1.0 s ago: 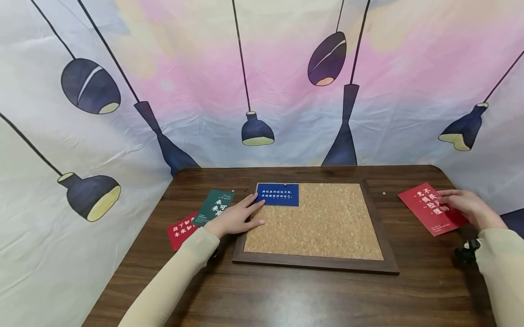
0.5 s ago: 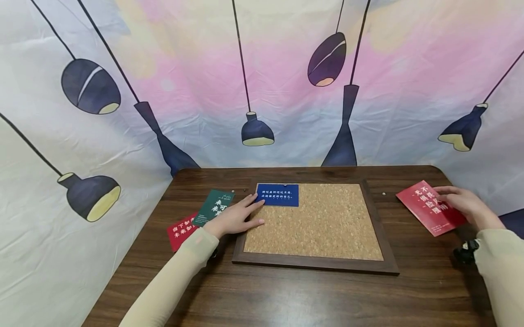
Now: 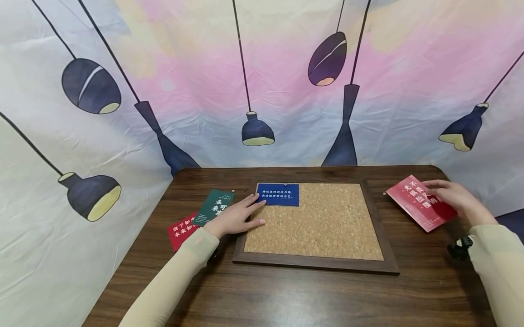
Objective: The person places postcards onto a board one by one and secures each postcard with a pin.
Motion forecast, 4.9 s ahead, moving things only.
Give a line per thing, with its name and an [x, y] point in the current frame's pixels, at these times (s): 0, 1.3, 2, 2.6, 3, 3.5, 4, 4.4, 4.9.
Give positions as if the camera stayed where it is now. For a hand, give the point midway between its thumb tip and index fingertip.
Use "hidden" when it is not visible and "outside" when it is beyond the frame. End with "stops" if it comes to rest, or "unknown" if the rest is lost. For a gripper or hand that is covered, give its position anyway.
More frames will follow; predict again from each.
red postcard with vertical white text: hidden [382, 200] [362, 207] [335, 213] [328, 222] [322, 225] [301, 225] [278, 228] [269, 227]
left hand: [258, 212] [263, 230] unknown

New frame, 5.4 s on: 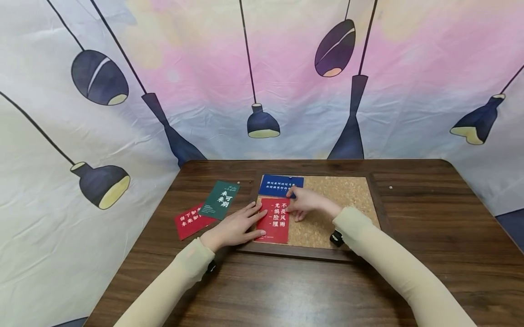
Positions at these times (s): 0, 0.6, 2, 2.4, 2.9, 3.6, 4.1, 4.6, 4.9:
right hand: [279, 203] [288, 201] [288, 204] [289, 206] [293, 206] [293, 206] [302, 193] [351, 165] [375, 164]

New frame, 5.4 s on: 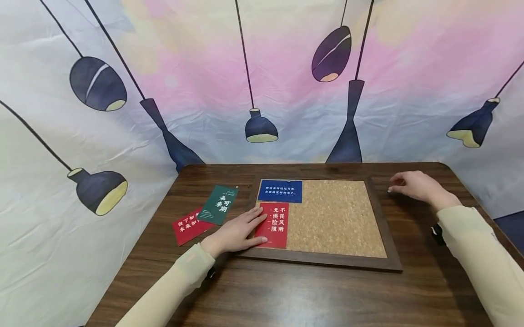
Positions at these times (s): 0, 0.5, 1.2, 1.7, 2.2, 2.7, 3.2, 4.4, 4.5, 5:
small metal pin: [389, 192] [388, 193] [386, 192] [386, 191] [384, 184] [376, 181] [367, 183] [345, 184] [342, 183] [330, 188]
right hand: [385, 185] [384, 194] [382, 193] [383, 191] [380, 184] [372, 181] [362, 183] [342, 185] [339, 185] [326, 187]

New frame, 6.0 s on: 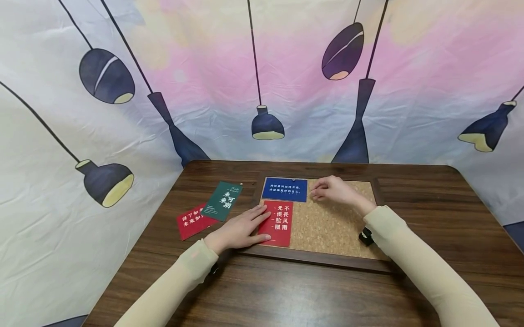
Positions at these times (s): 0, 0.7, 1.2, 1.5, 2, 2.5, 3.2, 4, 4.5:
small metal pin: [311, 193] [294, 199] [289, 201] stops
right hand: [306, 193] [290, 200] [285, 202] stops

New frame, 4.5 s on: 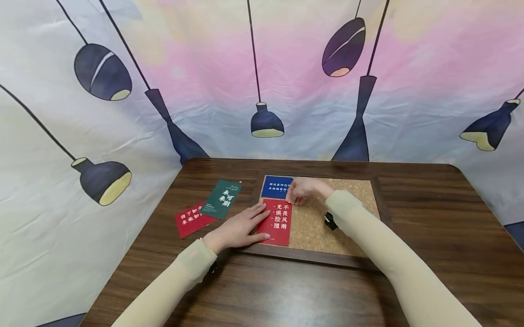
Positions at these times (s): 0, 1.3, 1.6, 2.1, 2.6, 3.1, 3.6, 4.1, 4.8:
right hand: [283, 202] [282, 202] [282, 202] [282, 201] [281, 199] [289, 196] [308, 185] [325, 178] [347, 169]

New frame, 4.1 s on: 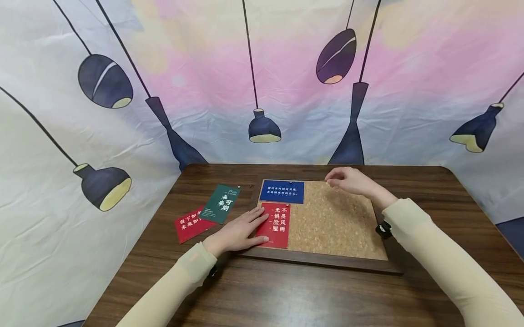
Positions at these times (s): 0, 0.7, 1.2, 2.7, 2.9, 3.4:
right hand: [322, 181] [342, 171] [350, 179] unknown

